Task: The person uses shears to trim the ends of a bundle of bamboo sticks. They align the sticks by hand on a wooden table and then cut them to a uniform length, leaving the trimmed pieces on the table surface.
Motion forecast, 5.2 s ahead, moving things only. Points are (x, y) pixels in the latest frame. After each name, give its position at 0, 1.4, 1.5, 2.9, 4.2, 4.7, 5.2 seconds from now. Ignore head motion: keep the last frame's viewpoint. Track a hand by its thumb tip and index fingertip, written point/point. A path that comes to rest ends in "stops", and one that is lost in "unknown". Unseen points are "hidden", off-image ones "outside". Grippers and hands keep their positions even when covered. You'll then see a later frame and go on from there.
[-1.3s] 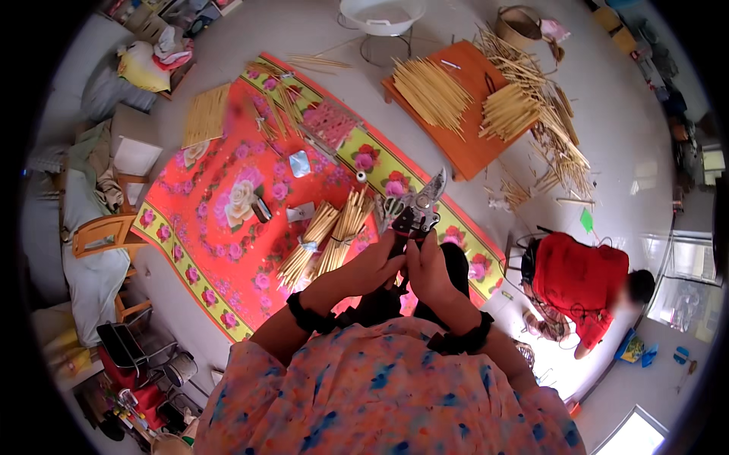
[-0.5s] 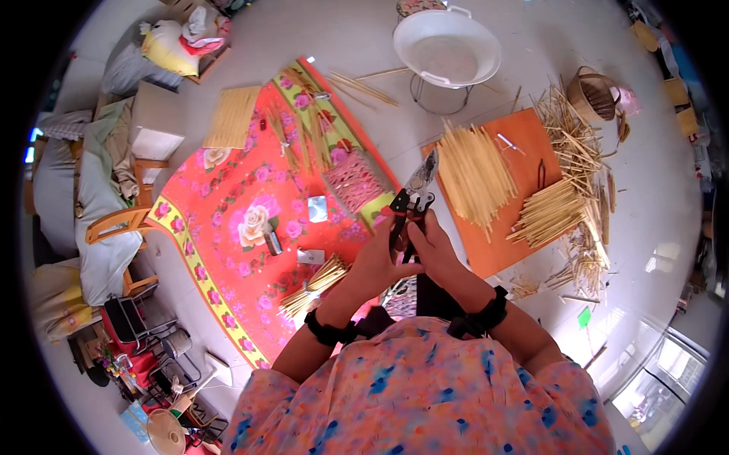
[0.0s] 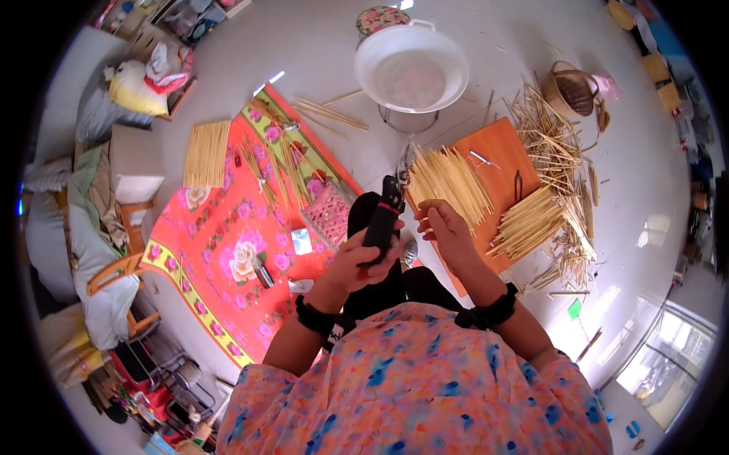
black and red pruning shears: (392, 199) (433, 195) (433, 198) (397, 208) (390, 185) (394, 228) (385, 228)
left hand: (379, 251)/(398, 224) (419, 183)/(422, 198) (418, 188)/(422, 202) (370, 206)/(390, 214) (362, 201)/(388, 195) (367, 234)/(396, 223) (355, 233)/(389, 218)
right hand: (429, 210)/(420, 207) (438, 200)/(432, 194) (438, 202)/(432, 197) (406, 217)/(402, 207) (394, 237)/(404, 238) (396, 228)/(404, 228) (397, 232)/(393, 225)

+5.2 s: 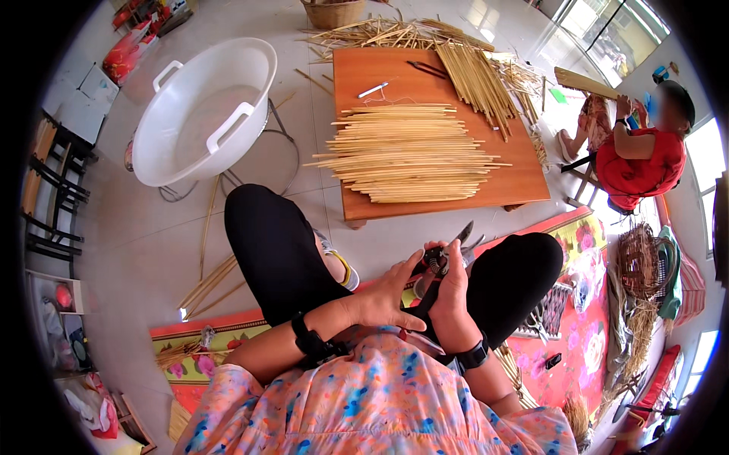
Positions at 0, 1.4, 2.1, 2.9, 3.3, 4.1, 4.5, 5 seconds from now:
black and red pruning shears: (435, 264) (358, 192) (370, 182) (366, 171) (347, 148) (388, 229) (409, 241) (406, 243)
left hand: (423, 329)/(416, 249) (360, 224)/(368, 204) (378, 211)/(380, 199) (364, 196)/(366, 187) (348, 173)/(349, 164) (375, 265)/(383, 245) (388, 281)/(397, 253) (400, 285)/(402, 256)
right hand: (453, 242)/(434, 247) (465, 213)/(467, 221) (475, 201)/(472, 209) (447, 216)/(449, 221) (424, 222)/(425, 228) (423, 229)/(414, 234) (395, 230)/(403, 226) (383, 234)/(398, 233)

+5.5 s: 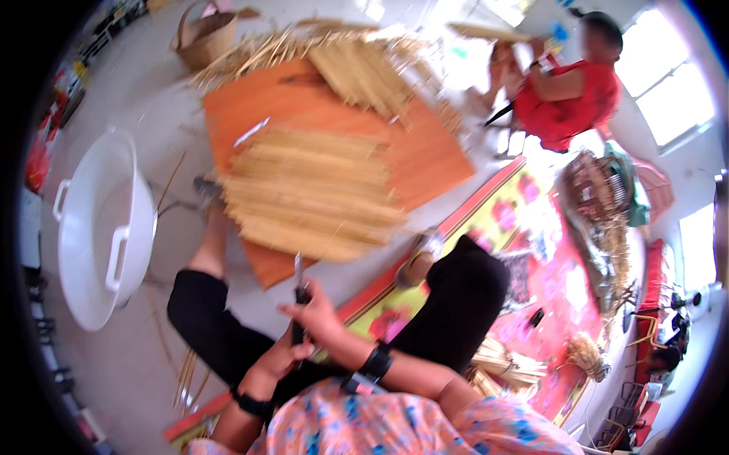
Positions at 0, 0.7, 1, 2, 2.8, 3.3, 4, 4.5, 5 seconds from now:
black and red pruning shears: (301, 298) (309, 294) (302, 296) (330, 289) (324, 289) (325, 296) (294, 300) (290, 295) (303, 287)
tied bundle of bamboo sticks: (310, 193) (310, 193) (310, 193) (310, 193) (310, 193) (310, 193) (310, 193) (313, 214) (321, 217)
left hand: (309, 351)/(315, 320) (317, 343)/(325, 323) (311, 336)/(319, 322) (341, 341)/(336, 305) (337, 342)/(334, 308) (334, 346)/(335, 315) (283, 342)/(295, 320) (272, 326)/(283, 302) (275, 310)/(293, 299)
right hand: (279, 306)/(301, 280) (298, 296)/(319, 270) (310, 244)/(338, 220) (311, 287)/(322, 278) (302, 288)/(312, 282) (308, 295)/(319, 290) (356, 252)/(353, 260) (350, 252)/(349, 255) (356, 257)/(356, 259)

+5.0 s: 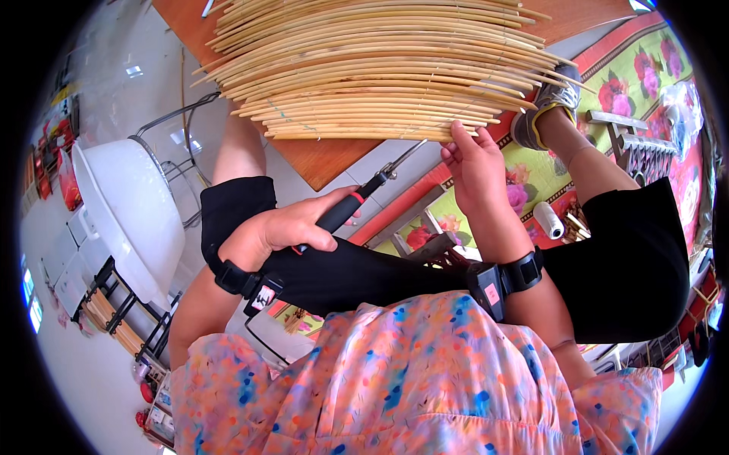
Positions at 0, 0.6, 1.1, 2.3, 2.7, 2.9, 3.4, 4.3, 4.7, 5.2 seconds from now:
black and red pruning shears: (374, 185) (387, 180) (388, 188) (387, 180) (383, 178) (378, 179) (376, 172) (381, 168) (378, 163) (348, 223)
tied bundle of bamboo sticks: (382, 68) (401, 63) (401, 64) (397, 65) (391, 66) (390, 66) (385, 66) (378, 65) (382, 66) (359, 55)
left hand: (332, 249)/(362, 197) (346, 240)/(376, 191) (348, 248)/(378, 202) (347, 241)/(377, 192) (343, 234)/(373, 187) (335, 237)/(368, 188) (330, 228)/(366, 186) (332, 221)/(372, 179) (325, 215)/(368, 175) (330, 291)/(341, 224)
right hand: (456, 120)/(457, 121) (455, 122)/(459, 120) (452, 127)/(456, 125) (449, 135)/(453, 128) stops

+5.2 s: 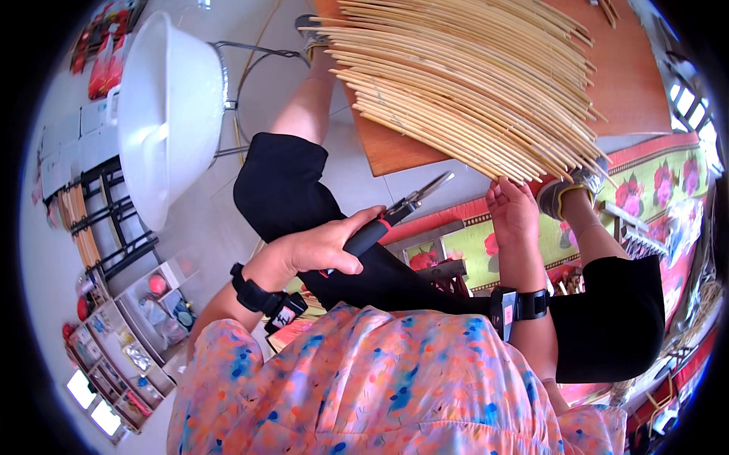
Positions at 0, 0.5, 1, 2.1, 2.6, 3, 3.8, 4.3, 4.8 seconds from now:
black and red pruning shears: (395, 215) (334, 198) (313, 296) (324, 182) (365, 176) (363, 173) (366, 172) stops
tied bundle of bamboo sticks: (467, 82) (474, 56) (468, 58) (447, 48) (411, 62) hidden hidden hidden hidden
left hand: (358, 270)/(381, 216) (355, 258)/(366, 214) (346, 338)/(347, 285) (350, 216)/(353, 194) (389, 215)/(374, 187) (389, 215)/(376, 182) (387, 217)/(381, 180) stops
right hand: (504, 175)/(507, 172) (512, 144)/(504, 150) (427, 139)/(430, 147) (389, 82)/(389, 52) (352, 99)/(353, 67) unknown

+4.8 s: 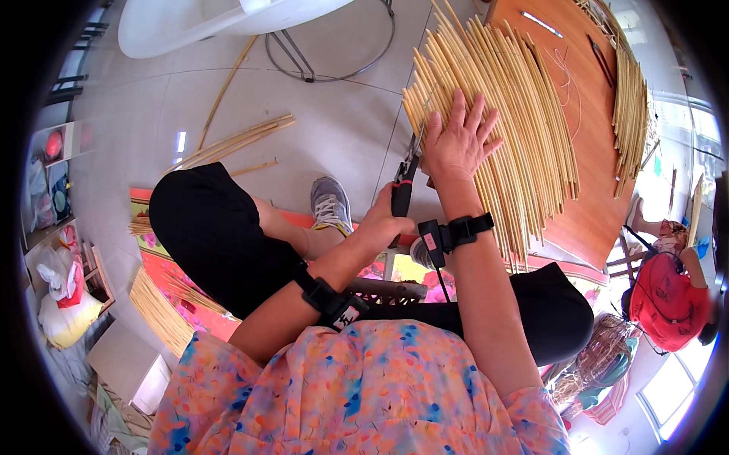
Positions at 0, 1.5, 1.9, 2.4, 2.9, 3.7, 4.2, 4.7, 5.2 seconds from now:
left hand: (408, 227)/(404, 187) (412, 222)/(404, 194) (413, 219)/(410, 190) (411, 221)/(408, 198) (409, 225)/(395, 190) (409, 224)/(397, 196) (406, 215)/(392, 181) (402, 212)/(398, 192) (405, 219)/(400, 193)

